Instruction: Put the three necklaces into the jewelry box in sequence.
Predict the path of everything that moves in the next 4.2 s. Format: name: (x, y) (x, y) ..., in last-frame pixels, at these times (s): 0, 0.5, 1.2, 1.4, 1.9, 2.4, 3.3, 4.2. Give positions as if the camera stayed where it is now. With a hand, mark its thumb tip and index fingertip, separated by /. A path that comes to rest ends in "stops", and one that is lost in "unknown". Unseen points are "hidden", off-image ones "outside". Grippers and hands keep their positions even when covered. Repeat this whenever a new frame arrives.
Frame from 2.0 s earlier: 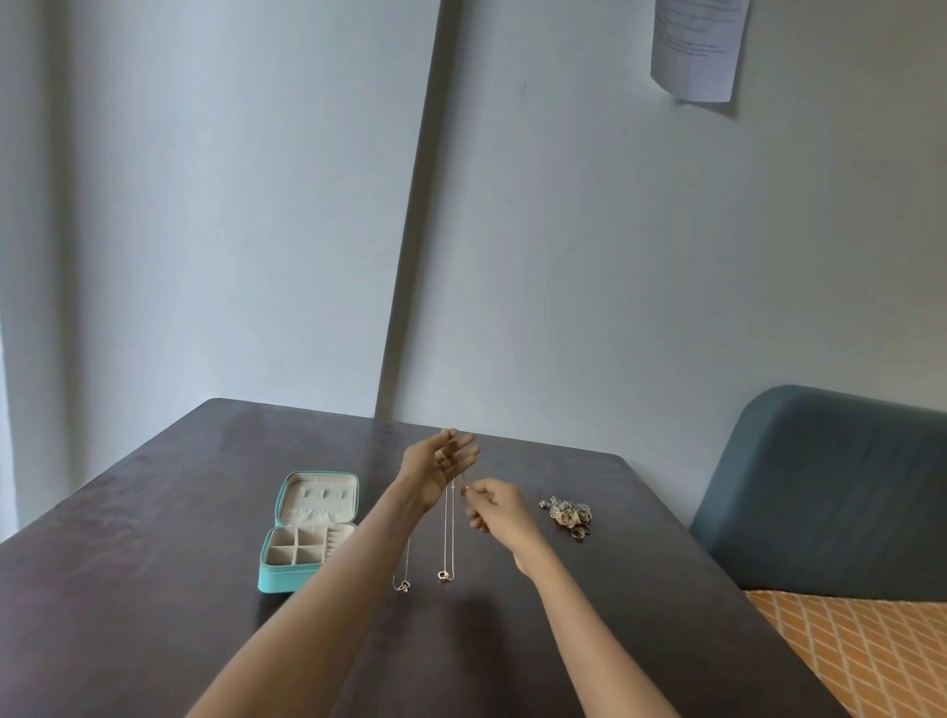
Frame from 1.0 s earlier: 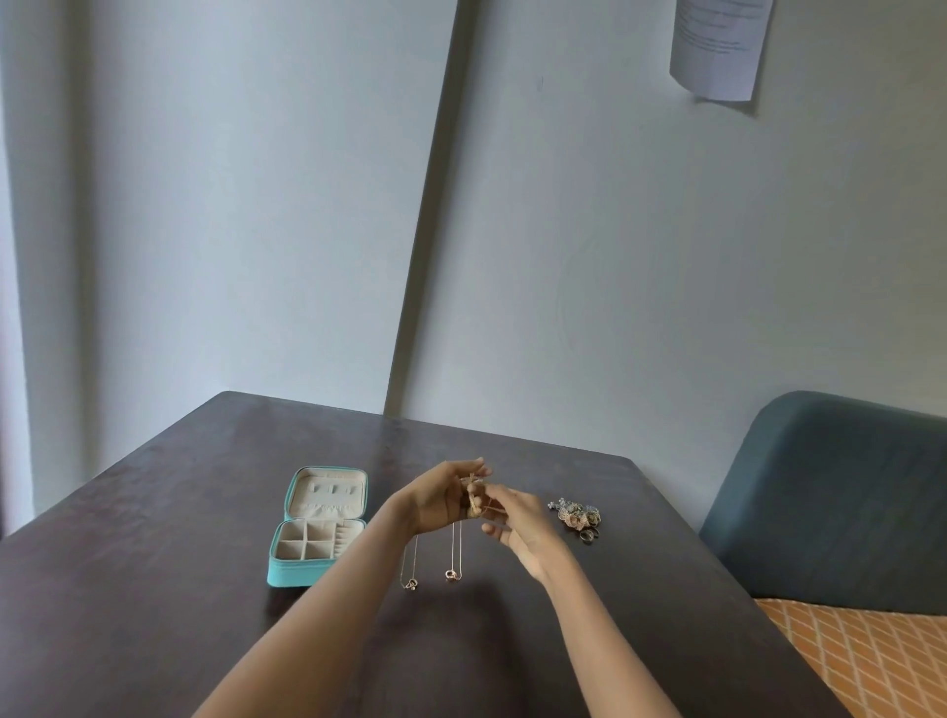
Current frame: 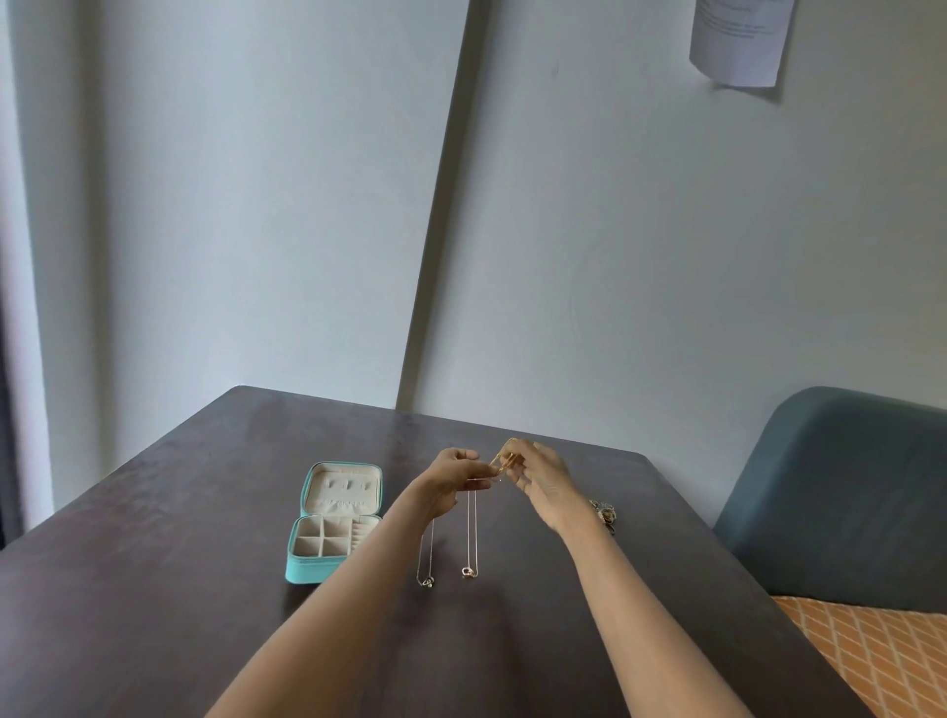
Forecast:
gold chain necklace: (503, 463) (483, 455) (450, 436) (446, 438) (433, 448) (433, 449) (346, 459) (330, 481)
left hand: (496, 473)/(481, 463) (467, 472)/(459, 455) (439, 461)/(439, 440) (430, 443)/(434, 425) (435, 439)/(434, 416) (421, 446)/(416, 419) (324, 470)/(302, 474) (319, 472)/(325, 462)
right hand: (506, 448)/(509, 449) (496, 444)/(496, 445) (460, 424)/(459, 404) (451, 423)/(445, 408) (439, 419)/(436, 411) (437, 437)/(432, 435) (352, 446)/(352, 449) (333, 457)/(334, 462)

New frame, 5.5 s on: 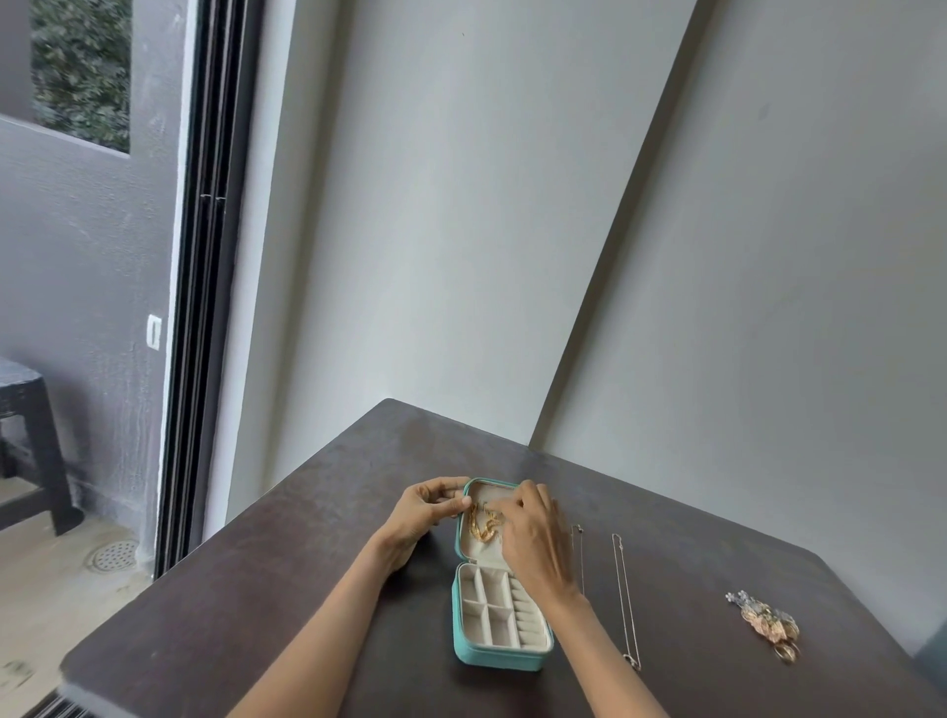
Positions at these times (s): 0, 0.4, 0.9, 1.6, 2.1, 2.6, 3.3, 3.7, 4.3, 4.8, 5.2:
thin necklace with ring pendant: (624, 600) (624, 600) (624, 600) (624, 600) (624, 600) (624, 600) (624, 600) (624, 600) (624, 600) (644, 605) (688, 634)
left hand: (471, 506)/(474, 489) (470, 506)/(474, 487) (470, 507)/(474, 488) (470, 508)/(475, 488) (470, 506)/(476, 488) (470, 507)/(475, 491) (435, 473)/(457, 491) (459, 456)/(468, 474) (589, 499)/(600, 505) (633, 498)/(638, 515) (652, 517)/(647, 548)
right hand: (511, 523)/(489, 515) (497, 551)/(481, 552) (501, 556)/(474, 550) (511, 551)/(480, 554) (499, 564)/(474, 557) (497, 565)/(473, 557) (538, 560)/(525, 557) (558, 550)/(539, 543) (626, 553)/(631, 561) (647, 523)/(638, 530) (688, 535)/(688, 542)

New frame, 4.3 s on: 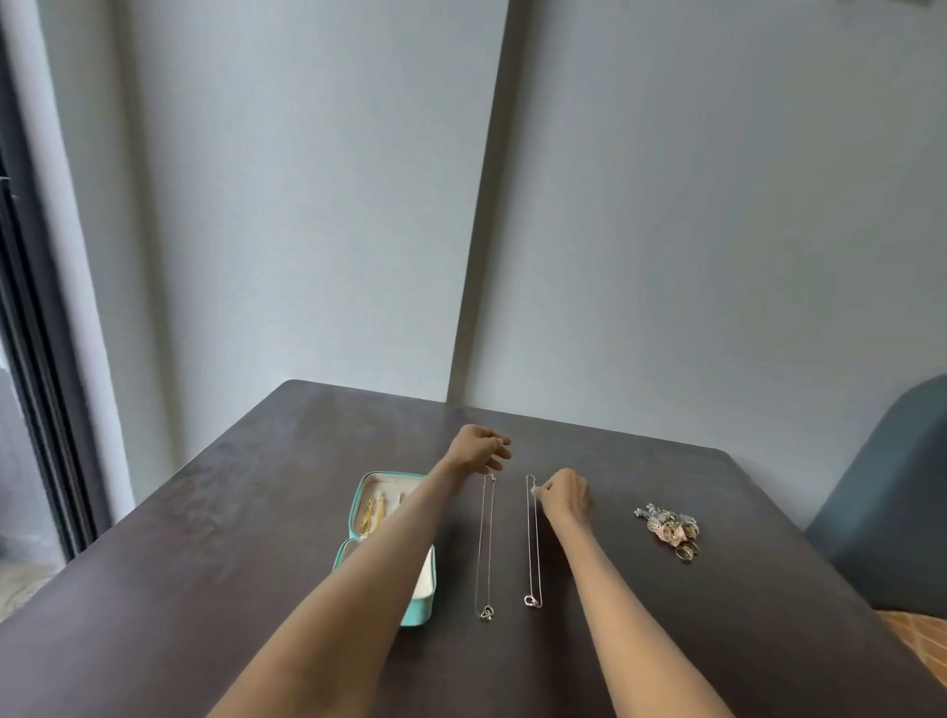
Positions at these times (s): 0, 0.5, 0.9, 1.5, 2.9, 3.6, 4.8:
thin necklace with ring pendant: (533, 542) (533, 547) (558, 567) (565, 578) (539, 536) (526, 491) (509, 477)
left hand: (492, 448)/(505, 451) (532, 440)/(541, 454) (545, 456)/(540, 489) (546, 460)/(560, 474) (545, 510)/(543, 529) (478, 448)/(534, 472) (460, 443)/(515, 454)
right hand: (536, 492)/(541, 499) (549, 461)/(540, 469) (582, 466)/(580, 474) (545, 487)/(547, 508) (550, 497)/(556, 522) (567, 487)/(560, 492) (524, 491)/(523, 487)

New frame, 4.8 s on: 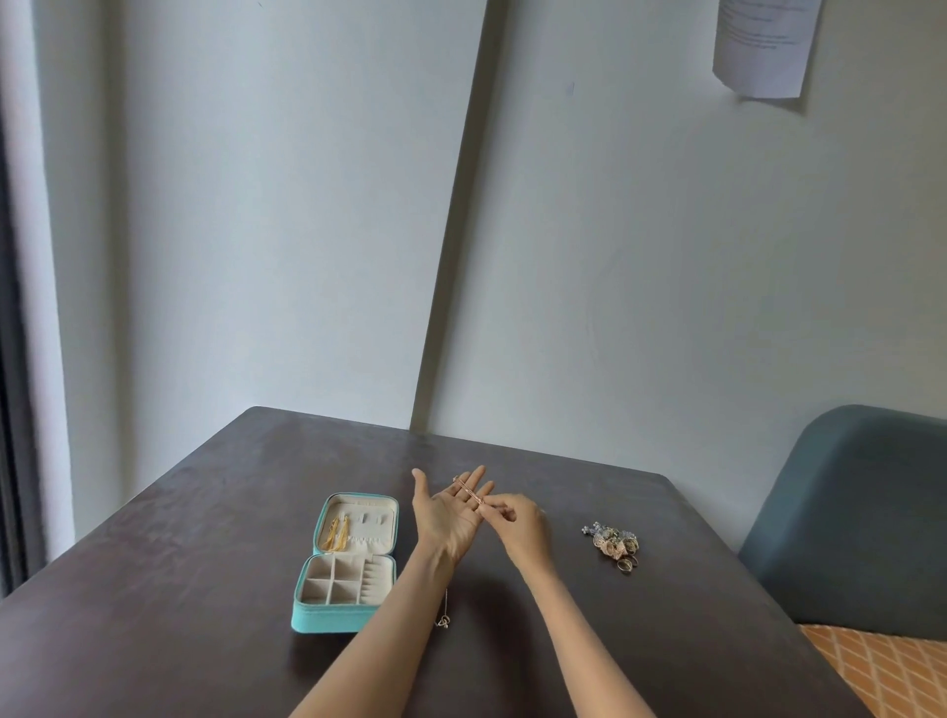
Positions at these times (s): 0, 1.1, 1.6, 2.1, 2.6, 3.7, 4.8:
thin necklace with ring pendant: (468, 494) (501, 485) (489, 495) (484, 492) (450, 487) (364, 530) (371, 522)
left hand: (423, 465)/(474, 475) (486, 494)/(502, 494) (486, 497)/(482, 466) (485, 484)/(477, 458) (434, 476)/(428, 454) (332, 490)/(323, 486) (330, 498)/(327, 481)
right hand: (481, 509)/(481, 506) (510, 484)/(508, 497) (503, 477)/(499, 486) (488, 476)/(484, 483) (451, 477)/(448, 487) (356, 507)/(359, 517) (384, 539)/(366, 521)

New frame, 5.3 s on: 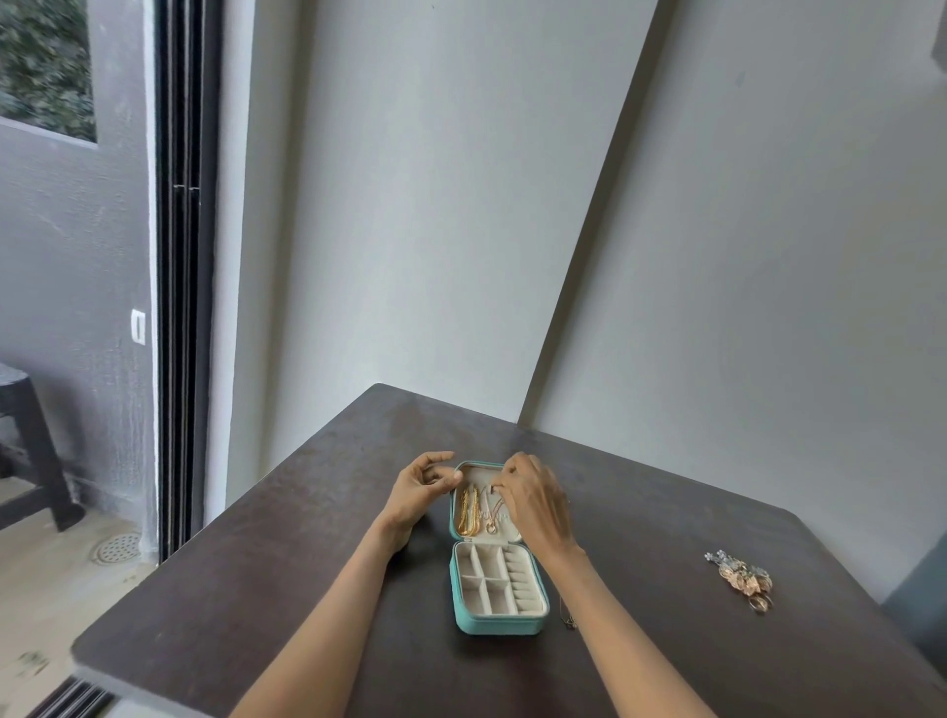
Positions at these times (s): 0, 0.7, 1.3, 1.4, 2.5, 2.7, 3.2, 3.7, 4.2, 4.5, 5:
thin necklace with knot pendant: (568, 620) (568, 620) (568, 620) (568, 620) (568, 620) (568, 620) (588, 562) (596, 554) (655, 578) (660, 581) (693, 544)
left hand: (458, 481)/(454, 462) (457, 482)/(458, 463) (457, 482)/(459, 465) (457, 482)/(459, 465) (441, 456)/(452, 477) (445, 441)/(447, 464) (532, 456)/(543, 461) (576, 460)/(579, 462) (604, 455)/(598, 481) (590, 447)/(606, 457) (616, 456)/(617, 494)
right hand: (495, 507)/(499, 499) (515, 520)/(487, 523) (514, 530)/(490, 518) (514, 528)/(489, 523) (531, 535)/(521, 531) (539, 523)/(523, 517) (569, 512)/(574, 522) (587, 489)/(579, 497) (631, 487)/(647, 493) (603, 502)/(598, 518) (634, 482)/(632, 501)

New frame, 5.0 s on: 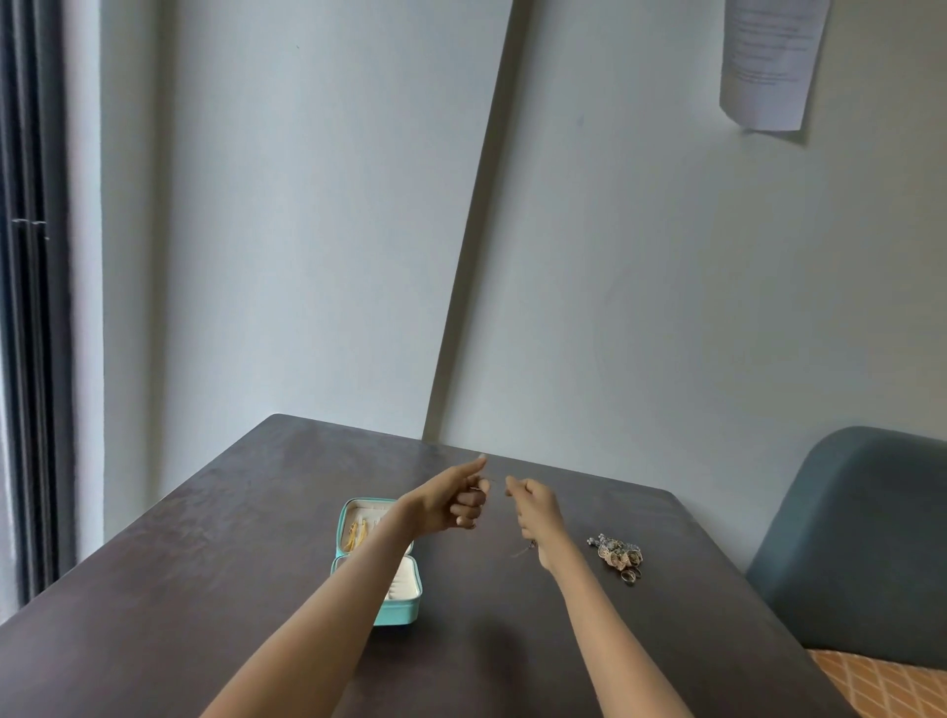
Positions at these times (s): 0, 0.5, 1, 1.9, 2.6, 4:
thin necklace with knot pendant: (507, 526) (477, 506) (504, 527) (475, 494) (445, 480) (400, 532)
left hand: (488, 458)/(487, 493) (479, 486)/(489, 498) (506, 491)/(515, 535) (440, 459)/(488, 475) (438, 461)/(442, 460) (361, 502)/(363, 498)
right hand: (510, 480)/(507, 499) (478, 506)/(479, 536) (520, 499)/(518, 517) (491, 497)/(487, 505) (458, 463)/(453, 468) (415, 490)/(414, 502)

